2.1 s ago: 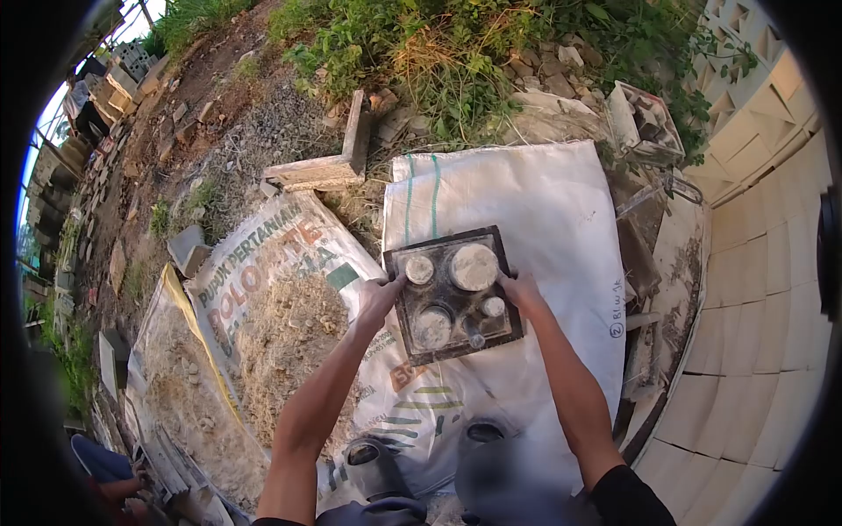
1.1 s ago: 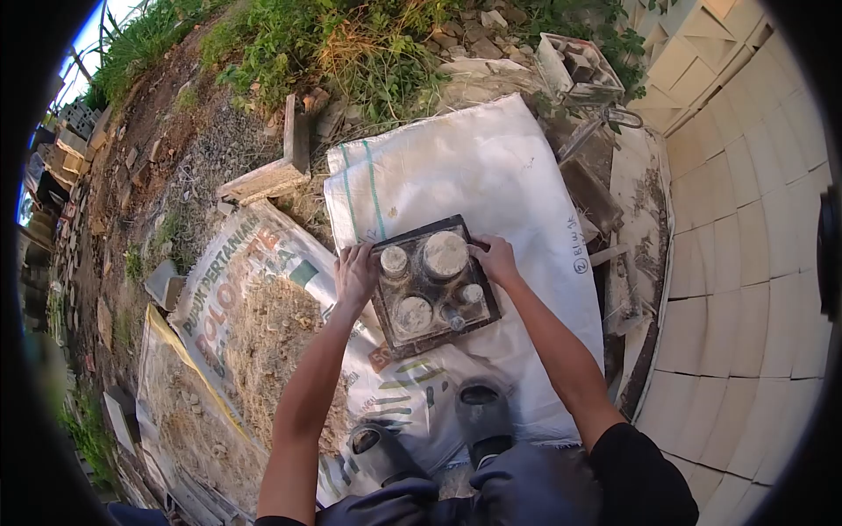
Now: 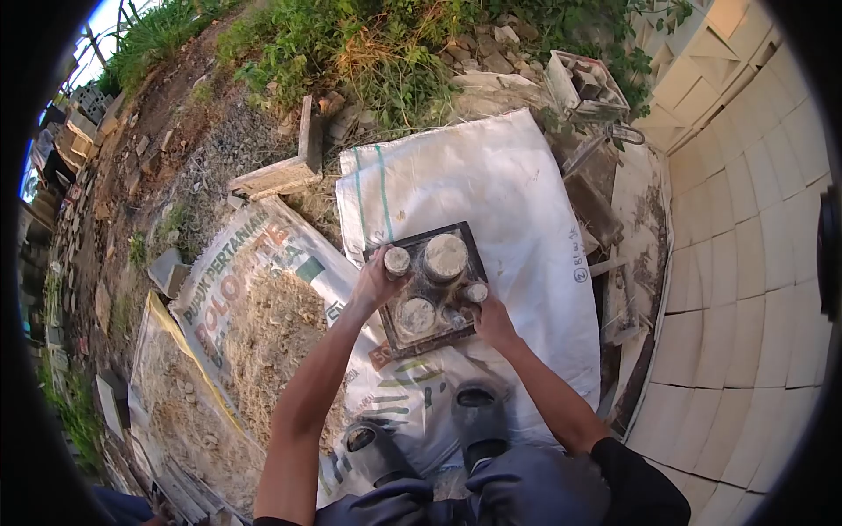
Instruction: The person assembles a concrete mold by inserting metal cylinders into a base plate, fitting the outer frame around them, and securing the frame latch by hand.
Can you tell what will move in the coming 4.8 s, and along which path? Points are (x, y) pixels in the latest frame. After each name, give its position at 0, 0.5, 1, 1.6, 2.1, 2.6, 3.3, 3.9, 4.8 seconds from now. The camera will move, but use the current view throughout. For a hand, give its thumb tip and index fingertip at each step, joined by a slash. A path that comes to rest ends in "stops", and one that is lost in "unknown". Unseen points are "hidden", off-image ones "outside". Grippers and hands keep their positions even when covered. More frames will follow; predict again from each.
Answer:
L-shaped mold frame half with latch: (591, 200) (591, 200) (591, 200) (595, 197) (627, 165) (492, 142) (366, 207) (361, 247) (358, 245)
left hand: (412, 274)/(391, 245) (389, 286)/(384, 241) (575, 217)/(588, 197) (602, 157)/(596, 156) (699, 106)/(704, 106) (328, 123)/(364, 129) (353, 295)/(361, 305) (389, 342)/(384, 346) (297, 169)/(291, 149)
right hand: (473, 308)/(471, 279) (480, 318)/(500, 297) (588, 249)/(594, 231) (611, 239)/(614, 237) (629, 180)/(623, 184) (522, 191)/(528, 196) (422, 213)/(428, 198) (414, 224)/(416, 214) (349, 176)/(357, 165)

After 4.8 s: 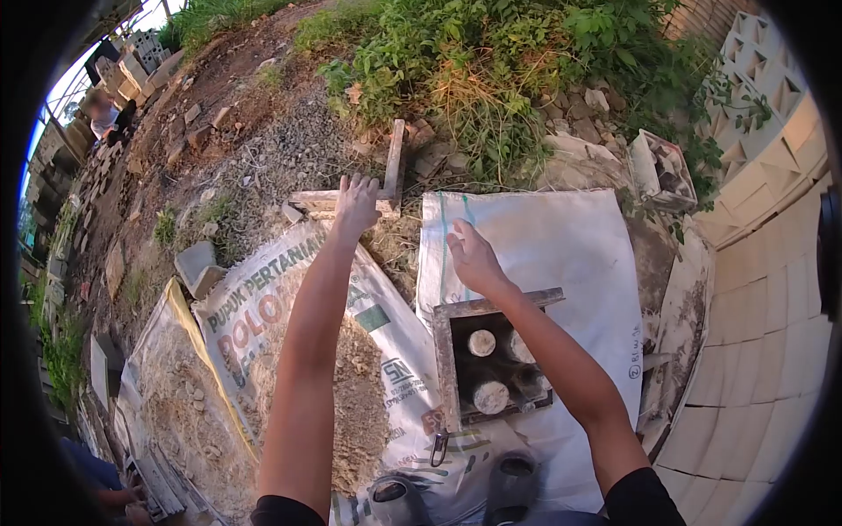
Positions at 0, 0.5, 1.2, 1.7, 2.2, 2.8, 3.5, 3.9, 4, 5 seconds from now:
L-shaped mold frame half with latch: (384, 201) (387, 258) (586, 412) (588, 435) (581, 417) (568, 415) (562, 416) (554, 387) (555, 387) (564, 416)
left hand: (379, 204)/(378, 179) (366, 251)/(375, 243) (505, 423)/(529, 406) (506, 452)/(516, 441) (443, 432)/(455, 421) (504, 447)/(529, 426) (511, 446)/(534, 422) (550, 427)/(582, 404) (551, 428)/(584, 403) (578, 321)/(545, 305)
right hand: (450, 237)/(456, 224) (528, 188)/(521, 190) (612, 313)/(592, 292) (599, 383)/(593, 360) (579, 363)/(569, 338) (566, 366)/(570, 339) (577, 318)/(571, 315) (568, 292)/(554, 298) (571, 283)/(561, 294) (582, 279)/(566, 278)

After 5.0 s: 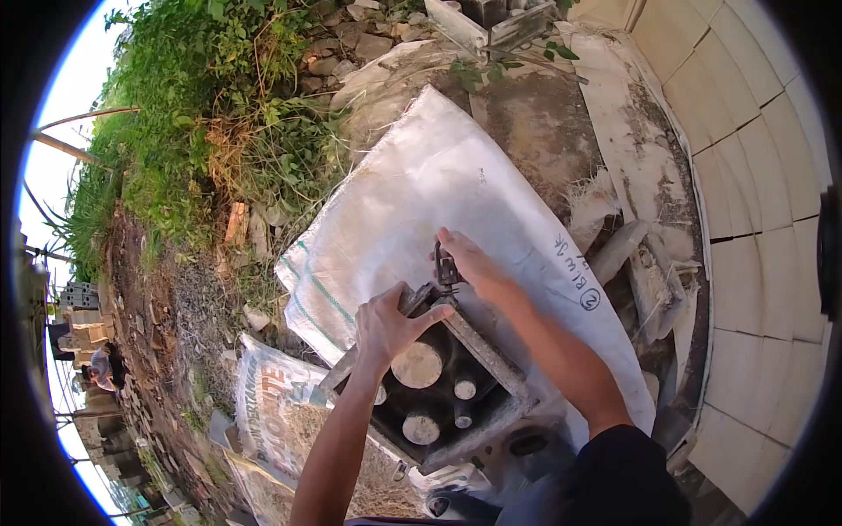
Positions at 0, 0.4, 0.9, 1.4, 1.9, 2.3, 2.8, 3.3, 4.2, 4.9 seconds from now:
gray concrete breeze block: hidden hidden (657, 458) (657, 458) (657, 458) (657, 458) (660, 456) (658, 461) (647, 442) (634, 468)
left hand: (449, 312)/(404, 317) (446, 314)/(407, 310) (443, 308)/(403, 302) (549, 372)/(556, 354) (543, 455)/(543, 437) (665, 428)/(653, 415) (648, 473)/(649, 439) (644, 476)/(644, 439) (591, 403)/(585, 397) (615, 424)/(601, 423)
right hand: (442, 237)/(427, 248) (424, 271)/(450, 268) (436, 266)/(445, 265) (698, 378)/(695, 372) (658, 498)/(670, 491) (667, 470)/(668, 461) (656, 479)/(671, 460) (689, 451)/(670, 458) (668, 378)/(664, 375) (646, 421)/(645, 421)

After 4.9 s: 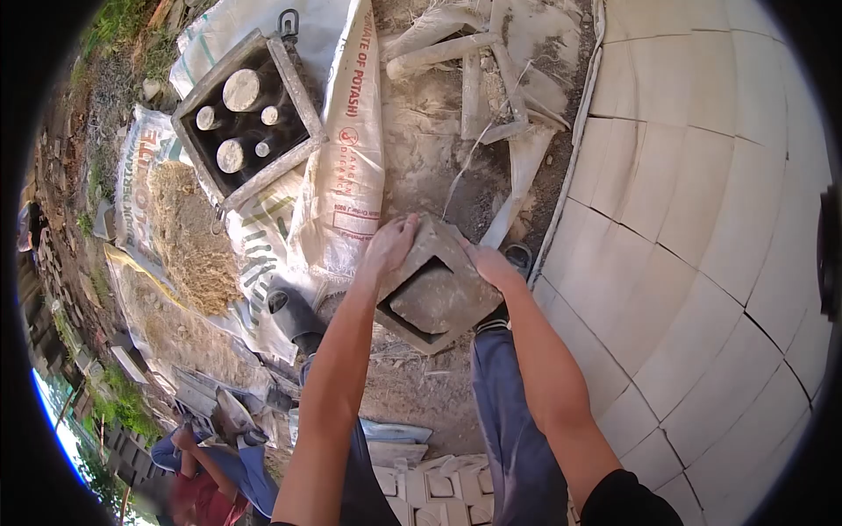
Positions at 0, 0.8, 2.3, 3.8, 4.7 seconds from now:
gray concrete breeze block: (433, 285) (393, 343) (413, 343) (385, 393) (387, 302)
white woven sack with green stripes: (329, 92) (354, 113) (268, 8) stops
left hand: (414, 215)/(409, 220) (462, 279)/(458, 252) (350, 322)/(370, 316) (319, 362)/(334, 341) (305, 381)/(322, 381)
right hand: (461, 245)/(466, 253) (400, 195)/(409, 176) (460, 320)/(455, 329) (446, 363)/(438, 361) (418, 367)/(420, 355)

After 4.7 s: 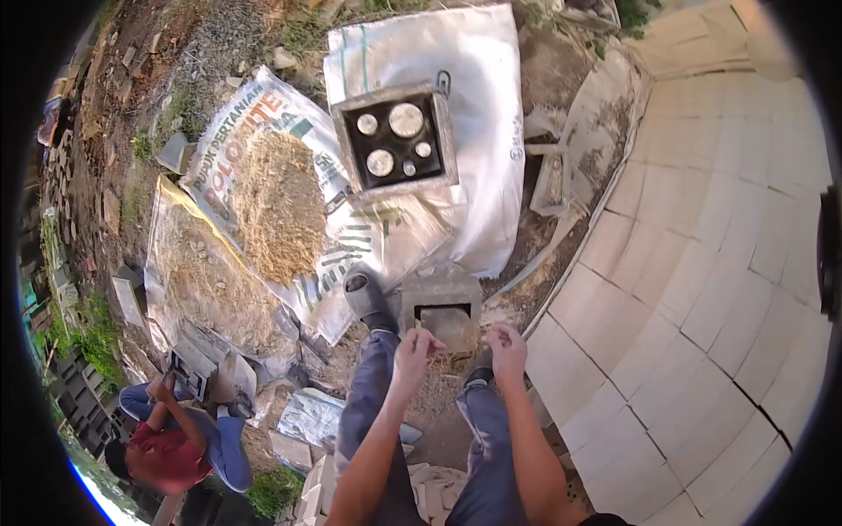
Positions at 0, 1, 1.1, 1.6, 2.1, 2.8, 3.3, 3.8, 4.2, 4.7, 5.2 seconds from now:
left hand: (425, 333)/(433, 336) (385, 161)/(387, 164) (383, 142)/(386, 142) (358, 135)/(362, 134) (309, 153)/(317, 157) (377, 114)/(370, 97) (424, 95)/(416, 83) (432, 98)/(417, 89) (440, 101)/(422, 85) (442, 100)/(421, 81) (418, 85)/(408, 74)
right hand: (493, 337)/(493, 331) (443, 125)/(442, 112) (438, 114)/(439, 100) (412, 115)/(403, 102) (419, 106)/(419, 105) (489, 96)/(490, 102) (438, 110)/(448, 98) (436, 105)/(440, 95) (437, 64)/(426, 73) (434, 63)/(418, 62) (414, 70)/(413, 80)

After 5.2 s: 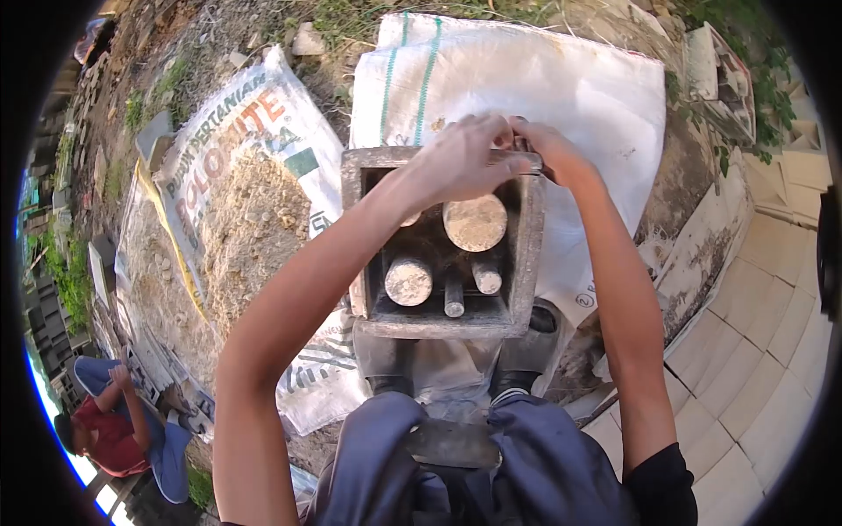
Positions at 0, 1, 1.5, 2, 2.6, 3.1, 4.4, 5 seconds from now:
left hand: (521, 165)/(506, 131) (514, 136)/(505, 128) (547, 162)/(523, 155) (543, 168)/(522, 169) (544, 166)/(521, 158) (537, 238)/(536, 152) (352, 315)/(337, 296) (352, 314)/(345, 298)
right hand: (509, 121)/(501, 136) (512, 122)/(521, 133) (517, 129)/(517, 137) (549, 122)/(532, 137) (536, 119)/(521, 137) (518, 118)/(505, 134) (374, 329)/(340, 290) (373, 328)/(345, 292)

